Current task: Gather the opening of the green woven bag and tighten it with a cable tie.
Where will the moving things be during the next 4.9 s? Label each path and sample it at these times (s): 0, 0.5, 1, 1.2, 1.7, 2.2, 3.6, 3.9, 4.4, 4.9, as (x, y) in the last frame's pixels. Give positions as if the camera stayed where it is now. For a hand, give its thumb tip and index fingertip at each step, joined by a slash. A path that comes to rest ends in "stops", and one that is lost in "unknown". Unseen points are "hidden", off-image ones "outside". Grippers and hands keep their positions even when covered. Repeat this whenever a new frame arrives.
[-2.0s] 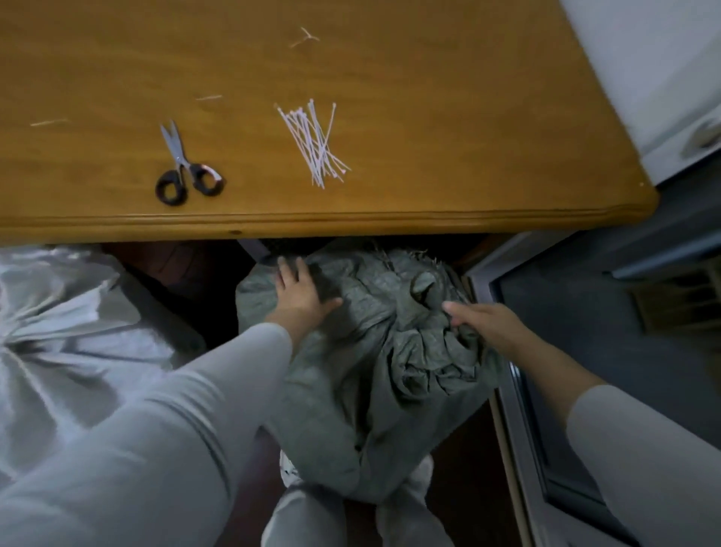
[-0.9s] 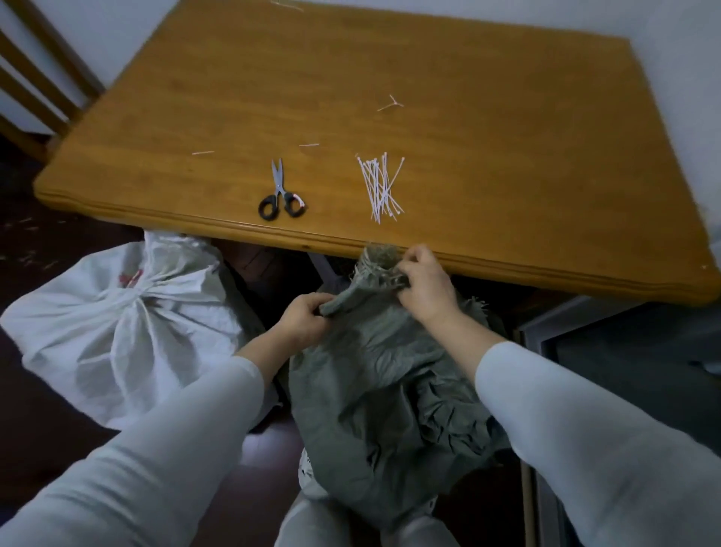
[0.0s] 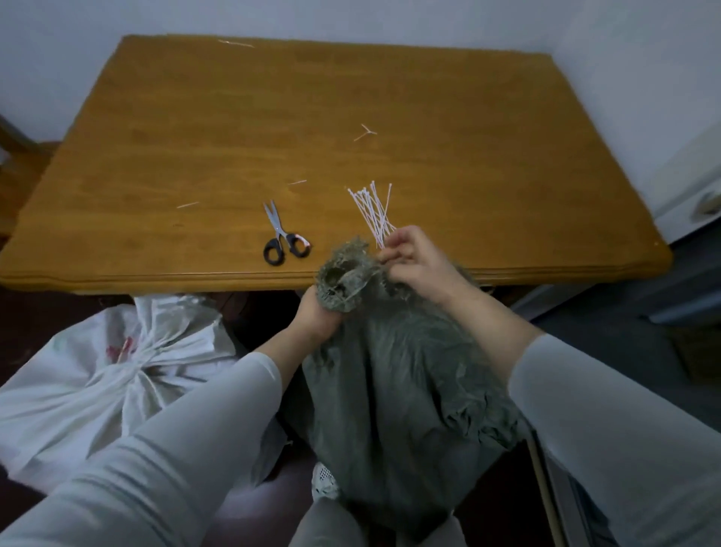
green woven bag: (400, 389) (401, 397) (416, 385) (421, 388) (428, 376) (431, 365) (423, 374) (432, 367) (434, 369) (446, 378)
right hand: (383, 277)/(383, 247) (412, 330)/(420, 275) (434, 263)/(411, 258) (418, 263)/(395, 258) (430, 324)/(457, 254) (448, 268)/(426, 258) (444, 324)/(438, 316) (468, 287)/(448, 274) (441, 328)/(470, 295) (497, 304)/(468, 284)

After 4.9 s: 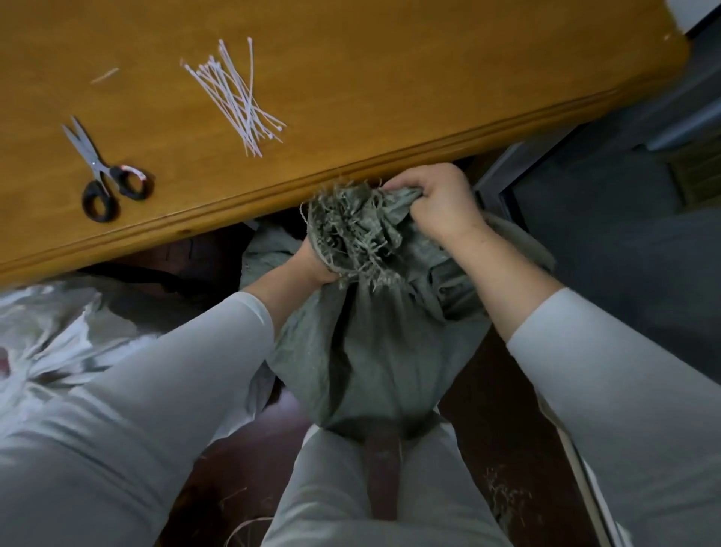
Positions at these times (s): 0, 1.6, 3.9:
green woven bag: (372, 316) (388, 301) (401, 295)
left hand: (355, 248)/(361, 226) (372, 237)/(358, 236) (439, 261)/(424, 234)
right hand: (425, 199)/(383, 179) (430, 253)/(454, 186) (400, 259)/(406, 243)

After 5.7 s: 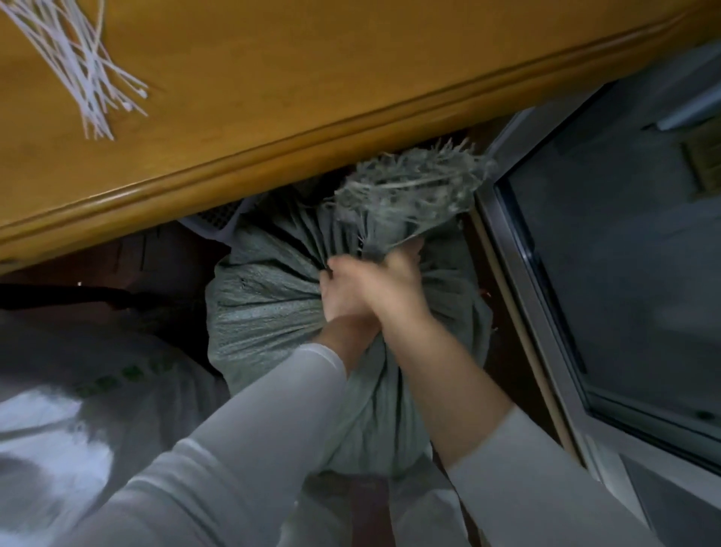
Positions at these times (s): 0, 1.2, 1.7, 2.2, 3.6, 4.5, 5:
green woven bag: hidden (348, 331) (348, 333) (347, 334) (328, 347) (327, 347) (335, 352)
white cable tie: hidden hidden hidden hidden hidden (85, 55) outside

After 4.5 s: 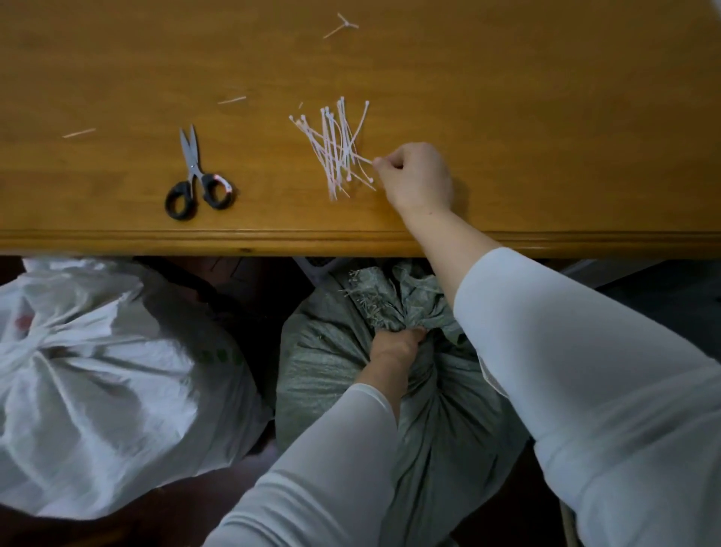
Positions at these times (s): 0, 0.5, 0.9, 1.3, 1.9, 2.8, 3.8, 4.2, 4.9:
green woven bag: (406, 389) (413, 396) (420, 405) (425, 402) (422, 390) (420, 384) (420, 395) (420, 400) (434, 402)
white cable tie: (356, 156) (420, 139) (523, 201) (536, 403) hidden hidden (440, 361) (448, 385) (467, 371)
left hand: (432, 327)/(403, 334) (431, 330)/(410, 336) (434, 330)/(408, 336) (448, 323)/(421, 322) (461, 313)/(440, 314) (464, 326)/(443, 312) (423, 358)/(433, 338) (437, 371)/(452, 361) (475, 347)/(474, 332)
right hand: (378, 154)/(382, 175) (457, 138)/(475, 142) (597, 175)/(590, 187) (539, 373)/(539, 361) (457, 353)/(452, 351) (451, 355)/(455, 343) (440, 347)/(426, 337) (448, 382)/(450, 375) (464, 370)/(464, 369)

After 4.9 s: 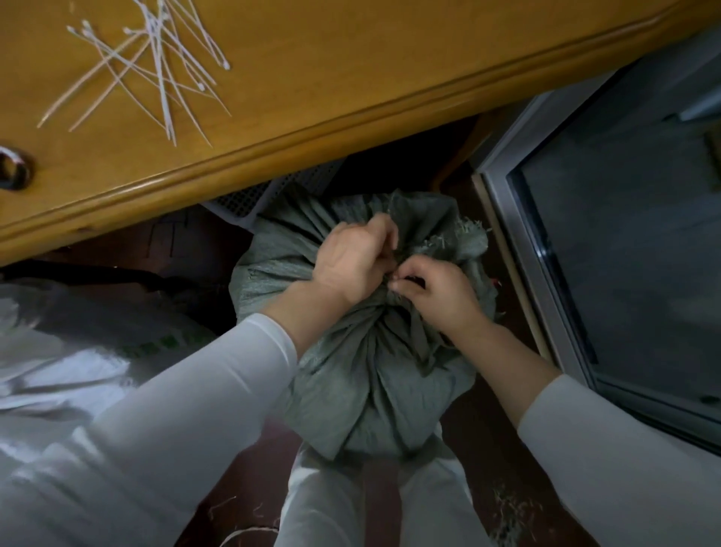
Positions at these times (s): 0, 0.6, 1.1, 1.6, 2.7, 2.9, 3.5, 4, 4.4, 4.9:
left hand: (392, 253)/(388, 237) (372, 279)/(359, 268) (381, 292)/(375, 284) (390, 286)/(388, 282) (389, 287)/(387, 285) (390, 288)/(388, 286) (392, 286)/(387, 287) (392, 286)/(390, 285) (387, 278)/(383, 277) (392, 288)/(392, 282)
right hand: (390, 280)/(392, 278) (376, 289)/(377, 277) (381, 273)/(381, 275) (389, 265)/(383, 269) (401, 271)/(393, 252) (398, 272)/(394, 254) (416, 242)/(414, 228) (395, 253)/(393, 254) (399, 262)/(397, 261) (400, 246)/(394, 246)

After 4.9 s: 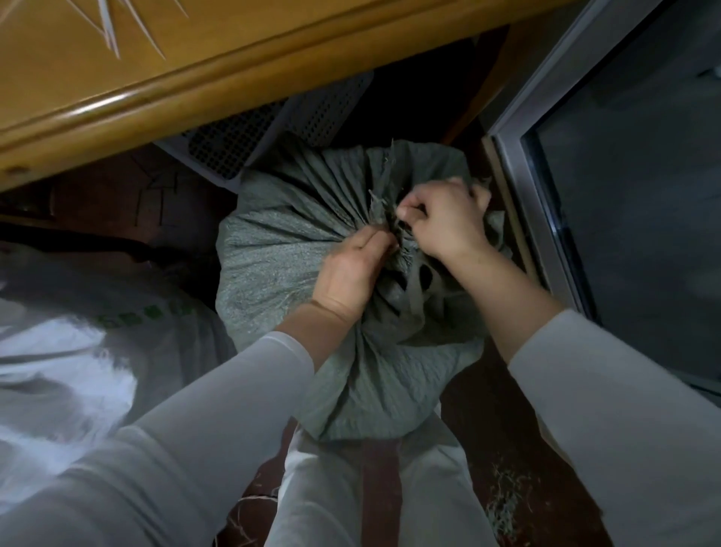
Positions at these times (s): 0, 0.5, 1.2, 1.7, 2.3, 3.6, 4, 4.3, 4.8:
white cable tie: (397, 233) (381, 231) (382, 223) (381, 222) (379, 223) (368, 229) (377, 228) stops
left hand: (394, 250)/(394, 244) (378, 233)/(377, 233) (386, 221)/(386, 219) (380, 224)/(379, 229) (380, 225)/(377, 232) (370, 237)/(352, 222) (379, 221)/(358, 200) (378, 233)/(361, 219) (373, 236)/(371, 236)
right hand: (404, 202)/(397, 203) (389, 215)/(383, 217) (383, 219)/(381, 213) (385, 226)/(384, 222) (386, 232)/(382, 223) (377, 226)/(371, 216) (379, 228)/(378, 224) (374, 231)/(373, 228) (380, 228)/(376, 222)

